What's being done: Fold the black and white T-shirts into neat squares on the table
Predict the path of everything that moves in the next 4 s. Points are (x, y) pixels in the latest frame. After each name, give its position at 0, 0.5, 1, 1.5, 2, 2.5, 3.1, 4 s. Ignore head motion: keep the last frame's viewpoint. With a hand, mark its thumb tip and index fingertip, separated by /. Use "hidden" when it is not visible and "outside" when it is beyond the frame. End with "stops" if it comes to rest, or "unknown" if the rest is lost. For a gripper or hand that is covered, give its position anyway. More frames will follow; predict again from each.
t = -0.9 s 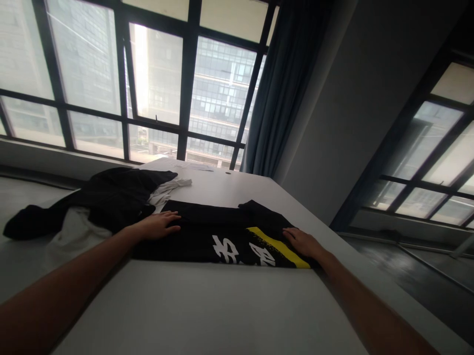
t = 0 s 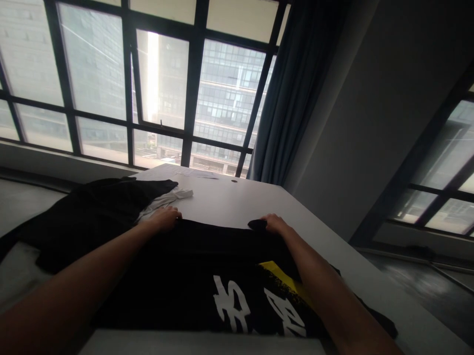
black T-shirt with white and yellow print: (226, 276) (234, 274) (240, 286) (236, 284) (238, 260) (241, 265) (247, 274) (243, 272)
left hand: (176, 222)/(181, 221) (168, 219)/(172, 219) (150, 245)/(157, 244) (144, 277)/(151, 255) (161, 247)/(162, 238) (149, 251)/(153, 243) (142, 261)/(149, 245) (165, 274)/(173, 246)
right hand: (268, 227)/(260, 222) (315, 248)/(311, 246) (328, 274)/(321, 270) (320, 281)/(311, 268) (298, 263)/(296, 252) (349, 300)/(352, 299) (376, 317)/(374, 308) (319, 270)/(318, 259)

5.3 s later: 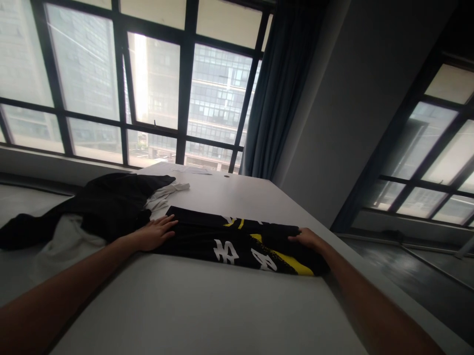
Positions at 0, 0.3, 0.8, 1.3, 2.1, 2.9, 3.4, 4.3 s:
black T-shirt with white and yellow print: (233, 242) (226, 241) (217, 221) (232, 235) (236, 238) (232, 231) stops
left hand: (174, 232)/(178, 223) (176, 239)/(178, 231) (185, 242)/(195, 242) (205, 262)/(219, 267) (204, 251)/(211, 255) (210, 241)/(207, 230) (219, 252)/(222, 237) (205, 244)/(208, 243)
right hand: (286, 238)/(289, 237) (284, 218)/(281, 214) (232, 195)/(237, 191) (253, 231)/(248, 225) (267, 254)/(261, 254) (256, 238)/(255, 234) (245, 240)/(243, 225) (262, 244)/(252, 241)

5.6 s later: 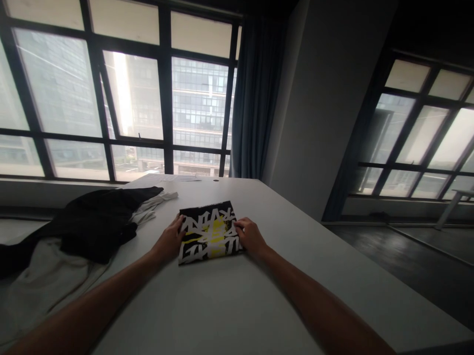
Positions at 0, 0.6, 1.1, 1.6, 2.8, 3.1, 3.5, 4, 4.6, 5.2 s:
black T-shirt with white and yellow print: (210, 234) (209, 237) (206, 238) (216, 244) (339, 248) stops
plain black T-shirt: (100, 219) (100, 219) (100, 219) (100, 219) (99, 215) (105, 213) (207, 267) (197, 245) (209, 235) (221, 243)
left hand: (184, 228)/(184, 214) (208, 254)/(206, 238) (197, 245)/(195, 233) (195, 241)/(197, 228) (116, 223)/(103, 224) (135, 208)/(134, 211) (202, 273)/(209, 256) (171, 240)/(180, 241) (169, 221)/(168, 219) (184, 238)/(184, 228)
right hand: (236, 229)/(231, 226) (217, 249)/(216, 236) (219, 253)/(216, 235) (208, 272)/(201, 250) (290, 226)/(298, 224) (278, 223)/(278, 220) (239, 245)/(229, 229) (241, 245)/(234, 243) (247, 238)/(250, 230) (245, 237)/(242, 231)

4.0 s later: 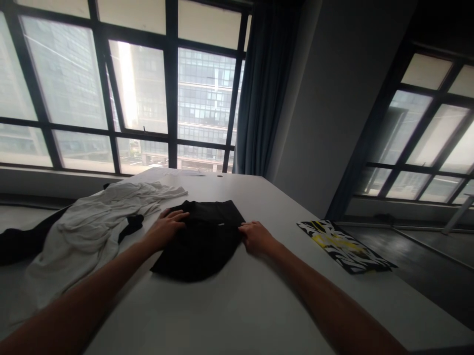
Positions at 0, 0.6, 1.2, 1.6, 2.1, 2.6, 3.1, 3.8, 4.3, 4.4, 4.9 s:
plain black T-shirt: (202, 237) (214, 227) (226, 236) (224, 232) (230, 254) (238, 243) (210, 246) (210, 262) stops
left hand: (177, 231)/(185, 232) (175, 212)/(174, 210) (189, 229)/(189, 220) (195, 237)/(193, 228) (210, 268)/(218, 253) (184, 236)/(188, 229) (167, 226)/(166, 217) (159, 226)/(165, 220) (161, 214)/(164, 213) (163, 215)/(167, 214) (165, 225)/(156, 231)
right hand: (245, 239)/(238, 236) (251, 232)/(254, 224) (249, 230)/(246, 225) (252, 231)/(253, 227) (251, 230)/(243, 222) (257, 237)/(265, 236) (268, 233)/(269, 227) (271, 234)/(267, 232) (277, 220)/(273, 218) (282, 215)/(279, 214) (285, 218)/(284, 223)

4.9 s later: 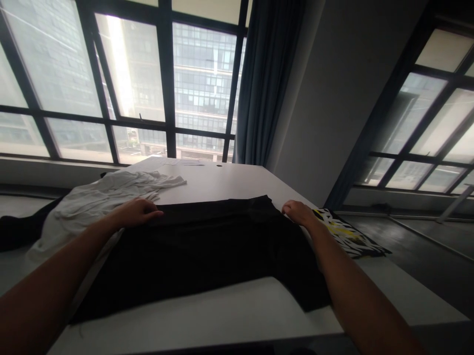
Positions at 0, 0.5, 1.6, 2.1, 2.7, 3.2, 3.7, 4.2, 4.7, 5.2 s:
plain black T-shirt: (211, 248) (210, 248) (214, 227) (217, 221) (212, 222) (215, 223) (216, 226) (215, 224) (211, 226) (210, 226)
left hand: (163, 213)/(155, 219) (161, 221)/(160, 210) (135, 233)/(141, 234) (141, 219)/(144, 223) (141, 232)/(147, 234) (154, 203)/(151, 206) (148, 215)/(147, 207) (145, 210)/(147, 200) (143, 223)/(144, 214) (152, 213)/(155, 211)
right hand: (283, 207)/(282, 212) (262, 226)/(262, 214) (295, 246)/(285, 235) (299, 230)/(297, 229) (270, 229)/(264, 229) (275, 212)/(278, 218) (286, 225)/(287, 220) (279, 206)/(276, 206) (272, 215)/(270, 212) (262, 220)/(265, 214)

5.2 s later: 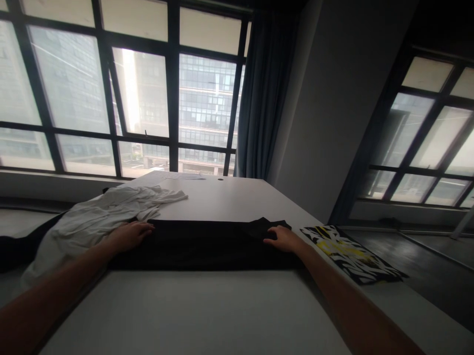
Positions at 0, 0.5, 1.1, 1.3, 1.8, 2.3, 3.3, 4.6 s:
plain black T-shirt: (211, 246) (212, 250) (211, 249) (212, 251) (212, 251) (213, 251) (202, 240) (238, 244)
left hand: (151, 231)/(155, 229) (149, 238)/(151, 236) (146, 227)/(149, 226) (155, 229)/(157, 228) (153, 253)/(148, 253) (146, 265)/(145, 255) (178, 249)/(181, 242) (199, 268)/(214, 267)
right hand: (266, 239)/(268, 231) (261, 236)/(259, 228) (256, 256)/(253, 231) (259, 257)/(256, 230) (283, 249)/(275, 239) (290, 248)/(288, 246) (243, 235)/(245, 227) (272, 245)/(257, 233)

